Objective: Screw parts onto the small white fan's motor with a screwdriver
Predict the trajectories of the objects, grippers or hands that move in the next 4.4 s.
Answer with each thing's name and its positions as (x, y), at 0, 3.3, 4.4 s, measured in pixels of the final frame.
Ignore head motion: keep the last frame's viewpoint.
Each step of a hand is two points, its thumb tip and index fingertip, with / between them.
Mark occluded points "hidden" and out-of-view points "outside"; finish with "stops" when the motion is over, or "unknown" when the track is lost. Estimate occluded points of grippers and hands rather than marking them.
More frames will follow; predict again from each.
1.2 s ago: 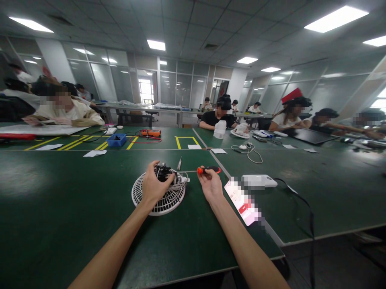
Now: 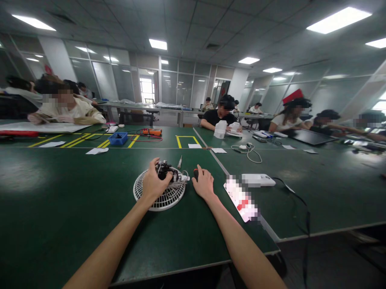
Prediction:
small white fan grille with black motor: (160, 187) (59, 203) (58, 201)
red and black screwdriver: (197, 176) (203, 180) (203, 180)
left hand: (169, 172)/(159, 158) (100, 171)/(98, 171) (185, 195)/(184, 185)
right hand: (194, 178)/(197, 167) (195, 179)/(191, 177) (195, 180)/(191, 176)

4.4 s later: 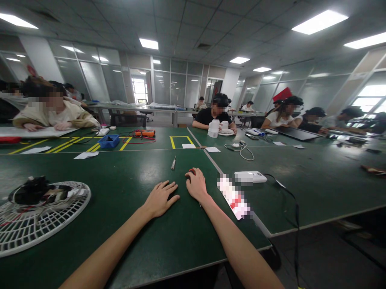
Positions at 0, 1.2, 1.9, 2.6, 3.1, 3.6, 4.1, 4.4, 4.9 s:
small white fan grille with black motor: (40, 212) (38, 209) (113, 191) (156, 187) stops
left hand: (179, 196)/(178, 186) (62, 184)/(41, 173) (127, 169)/(116, 160) (172, 186)/(172, 165) (168, 185)/(175, 173) (165, 187)/(171, 179) (160, 180)/(163, 175) (158, 178)/(157, 177) (159, 178)/(159, 180)
right hand: (189, 180)/(185, 177) (164, 191)/(168, 179) (166, 188)/(169, 175) (176, 174)/(170, 167) (168, 184)/(159, 175) (161, 188)/(157, 184) (161, 190)/(154, 182) (192, 168)/(189, 165) (192, 182)/(193, 171)

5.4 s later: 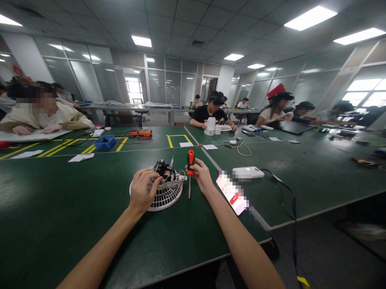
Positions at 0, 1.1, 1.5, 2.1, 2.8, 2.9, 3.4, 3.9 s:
red and black screwdriver: (190, 170) (189, 165) (189, 164) (189, 165) (192, 164) (196, 164) (199, 168) (198, 168)
left hand: (159, 178)/(159, 176) (158, 178)/(158, 169) (158, 177)/(158, 169) (157, 177)/(158, 170) (160, 178)/(153, 165) stops
right hand: (190, 167)/(192, 159) (191, 163)/(197, 163) (191, 162)/(197, 162) (192, 165)/(198, 158) (195, 163)/(199, 163) (199, 163)/(203, 164) (202, 165)/(206, 167) (202, 166)/(205, 166)

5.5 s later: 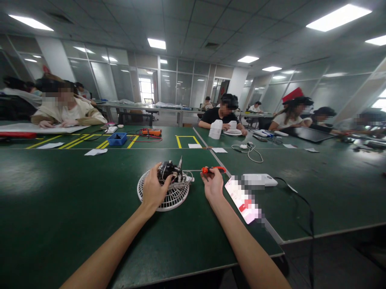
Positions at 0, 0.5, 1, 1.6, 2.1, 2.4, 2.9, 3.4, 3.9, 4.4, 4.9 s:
left hand: (170, 175)/(161, 163) (170, 175)/(161, 164) (170, 174)/(161, 164) (170, 175)/(161, 163) (170, 175)/(161, 163) (170, 175)/(161, 163) (172, 173)/(160, 162) (172, 168)/(164, 162) (173, 169)/(164, 163) (174, 169)/(164, 164) (177, 171)/(163, 164)
right hand: (210, 165)/(212, 169) (208, 166)/(212, 169) (206, 166)/(210, 170) (206, 165)/(209, 171) (207, 166)/(210, 171) (206, 171)/(209, 170) (204, 163)/(207, 170) (205, 166)/(206, 170) (202, 165)/(206, 170) stops

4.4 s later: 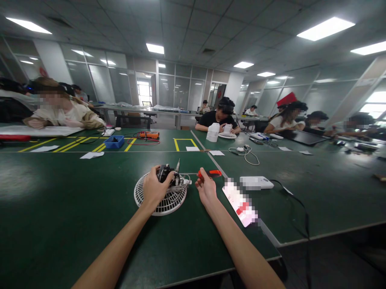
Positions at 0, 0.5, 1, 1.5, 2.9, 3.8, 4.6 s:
left hand: (171, 172)/(161, 167) (174, 174)/(160, 167) (173, 174)/(160, 167) (174, 174)/(161, 167) (174, 174)/(161, 166) (152, 164)/(131, 166) (140, 172)/(130, 157)

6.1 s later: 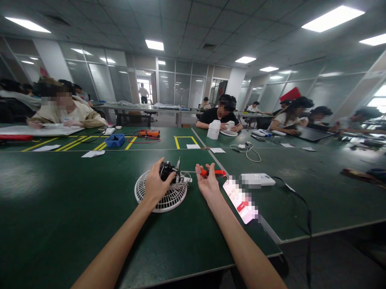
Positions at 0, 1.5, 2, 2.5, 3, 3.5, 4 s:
right hand: (212, 160)/(207, 166) (198, 166)/(202, 167) stops

